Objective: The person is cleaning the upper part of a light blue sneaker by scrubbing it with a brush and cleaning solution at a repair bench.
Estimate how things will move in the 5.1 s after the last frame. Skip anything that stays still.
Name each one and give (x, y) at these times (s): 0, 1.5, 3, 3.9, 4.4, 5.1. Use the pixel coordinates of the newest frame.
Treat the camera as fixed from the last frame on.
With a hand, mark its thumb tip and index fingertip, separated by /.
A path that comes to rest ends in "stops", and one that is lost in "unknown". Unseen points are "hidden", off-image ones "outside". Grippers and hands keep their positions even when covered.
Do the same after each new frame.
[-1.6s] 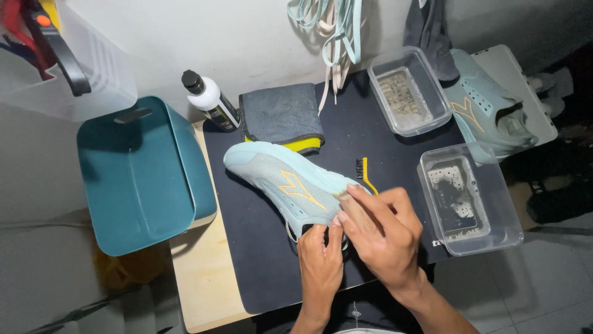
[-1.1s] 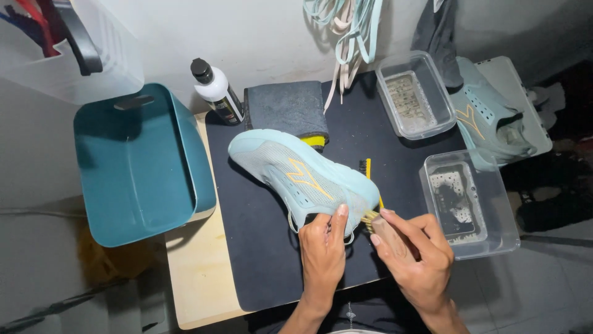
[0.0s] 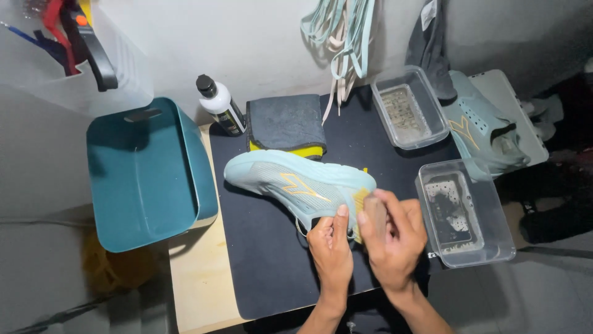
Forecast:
light blue sneaker: (301, 186) (315, 186) (314, 189) (312, 197) (299, 196) (307, 193)
wooden scrub brush with yellow bristles: (371, 216) (383, 200) (415, 207) (377, 243) (333, 193) (365, 206)
left hand: (343, 208)/(333, 243) (353, 210)/(340, 242) (352, 217)/(343, 204) (357, 245)/(338, 263) (350, 258)/(345, 261) (347, 235)/(358, 254)
right hand: (363, 210)/(378, 191) (376, 192)/(394, 177) (416, 207)/(454, 177) (364, 245)/(381, 217) (320, 196)/(332, 169) (349, 210)/(369, 180)

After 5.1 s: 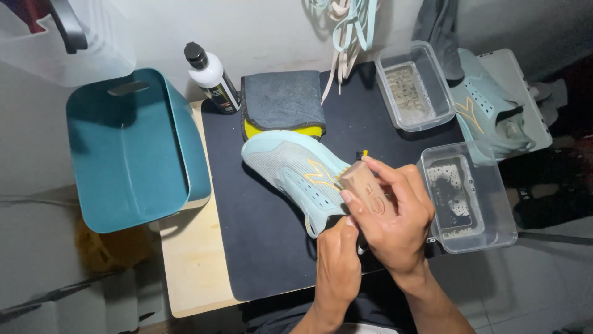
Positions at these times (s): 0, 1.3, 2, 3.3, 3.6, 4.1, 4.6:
light blue sneaker: (304, 176) (295, 174) (311, 169) (298, 162) (325, 163) (323, 169) (331, 181)
wooden scrub brush with yellow bristles: (365, 190) (336, 159) (389, 206) (338, 169) (398, 225) (410, 216) (410, 217)
left hand: (344, 220)/(356, 240) (321, 193)/(365, 174) (316, 195)/(343, 211) (315, 194)/(361, 179) (321, 191)/(336, 211) (371, 211)/(353, 235) (364, 210)/(351, 244)
right hand: (349, 194)/(371, 162) (322, 164)/(333, 133) (375, 208)/(391, 176) (325, 177)/(328, 144) (383, 230)/(392, 197) (410, 210)/(427, 182) (410, 217)/(440, 198)

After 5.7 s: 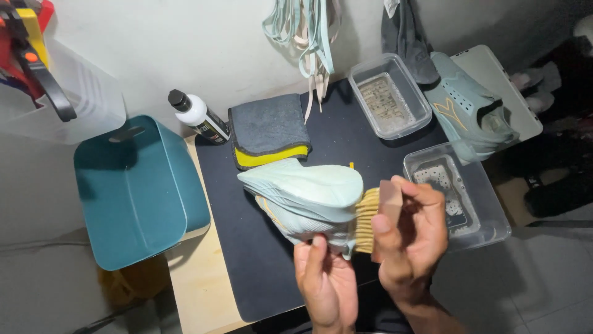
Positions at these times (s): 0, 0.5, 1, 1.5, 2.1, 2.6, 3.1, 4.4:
light blue sneaker: (306, 199) (311, 199) (292, 220) (292, 220) (323, 190) (314, 197) (304, 209) (304, 204)
wooden scrub brush with yellow bristles: (378, 219) (385, 209) (354, 232) (370, 278) (412, 256) (380, 233) (374, 208) (337, 216)
left hand: (317, 236)/(315, 218) (328, 235)/(321, 213) (291, 267)/(300, 234) (287, 266)/(298, 232) (361, 247)/(348, 212) (355, 250)/(348, 270) (327, 275)/(310, 288) (327, 247)/(323, 270)
right hand: (382, 220)/(400, 183) (390, 194)/(393, 169) (357, 210)/(355, 196) (369, 258)/(362, 232) (406, 262)/(446, 240) (358, 235)/(395, 212) (370, 198)/(384, 172) (317, 214)/(342, 193)

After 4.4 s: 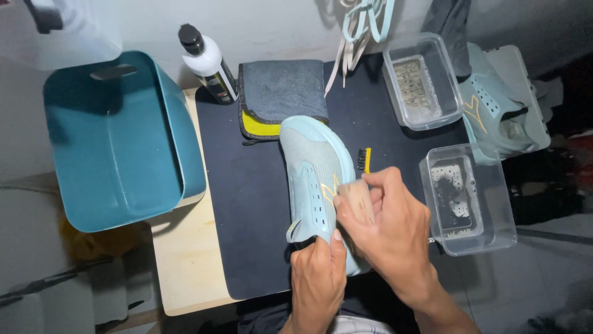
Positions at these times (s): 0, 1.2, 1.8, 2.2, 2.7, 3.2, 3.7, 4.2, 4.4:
light blue sneaker: (317, 186) (352, 203) (347, 218) (343, 215) (308, 230) (301, 228) (304, 227) (308, 227) (309, 227)
wooden scrub brush with yellow bristles: (358, 204) (423, 227) (423, 249) (441, 254) (395, 241) (381, 218) (404, 165) (411, 225) (395, 193)
left hand: (337, 235)/(329, 257) (367, 247)/(362, 231) (372, 234)/(365, 243) (405, 239)/(400, 239) (364, 209)/(363, 218) (351, 209)/(354, 218) (358, 214)/(370, 214) (379, 212)/(375, 208) (382, 216)/(374, 200)
right hand: (337, 200)/(367, 181) (443, 205)/(417, 181) (442, 230)/(413, 198) (446, 246)/(454, 213) (393, 226)/(387, 203) (372, 212)/(369, 183) (408, 147)/(408, 123) (408, 208)/(412, 179) (386, 181)/(392, 157)

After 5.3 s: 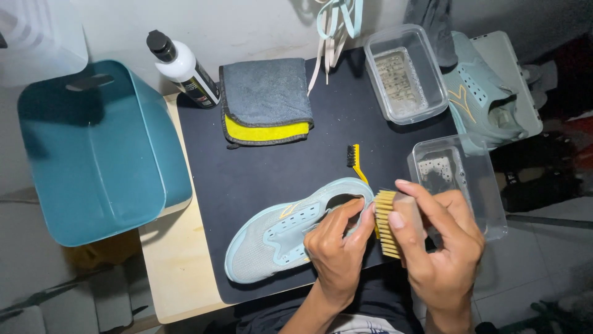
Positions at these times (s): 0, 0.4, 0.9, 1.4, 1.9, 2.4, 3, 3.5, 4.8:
light blue sneaker: (291, 230) (289, 231) (289, 233) (291, 230) (288, 222) (304, 222) (319, 218) (318, 208) (300, 215)
wooden scrub brush with yellow bristles: (397, 223) (377, 211) (382, 174) (376, 172) (385, 227) (424, 177) (382, 227) (366, 239) (350, 214)
left hand: (370, 205)/(361, 207) (356, 213)/(358, 213) (363, 217)/(363, 204) (363, 224)/(370, 212) (359, 214)/(365, 198) (370, 246)/(382, 233) (279, 288)/(305, 281) (329, 281)/(324, 268) (267, 228)/(259, 260)
right hand: (396, 210)/(401, 183) (369, 195)/(371, 172) (379, 156)/(379, 134) (366, 157)/(370, 136) (394, 205)/(394, 183) (442, 163)/(447, 133) (394, 213)/(389, 181) (375, 226)/(369, 199) (351, 215)/(358, 181)

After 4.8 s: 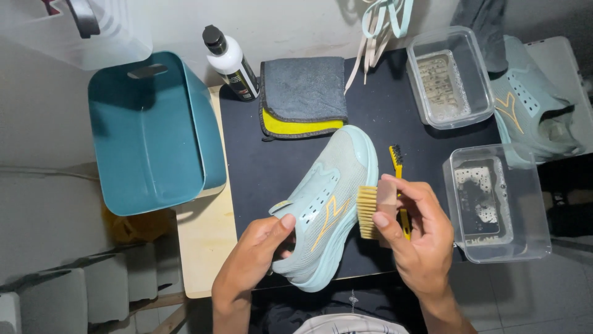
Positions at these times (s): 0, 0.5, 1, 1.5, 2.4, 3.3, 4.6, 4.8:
light blue sneaker: (326, 209) (340, 193) (316, 187) (312, 201) (302, 196) (345, 125) (324, 122) (336, 124)
wooden scrub brush with yellow bristles: (377, 212) (316, 259) (336, 231) (333, 149) (337, 157) (388, 123) (311, 172) (320, 174)
left hand: (293, 216)/(282, 247) (301, 212)/(294, 244) (297, 216)/(304, 239) (283, 224)/(297, 223) (293, 211)/(300, 216) (357, 215)/(353, 135) (275, 146)/(323, 164) (275, 153)/(317, 171)
right hand: (378, 212)/(388, 180) (309, 253)/(316, 227) (323, 227)/(329, 205) (329, 131)/(332, 115) (338, 132)/(330, 125) (391, 120)/(413, 93) (291, 179)/(291, 161) (300, 175)/(299, 159)

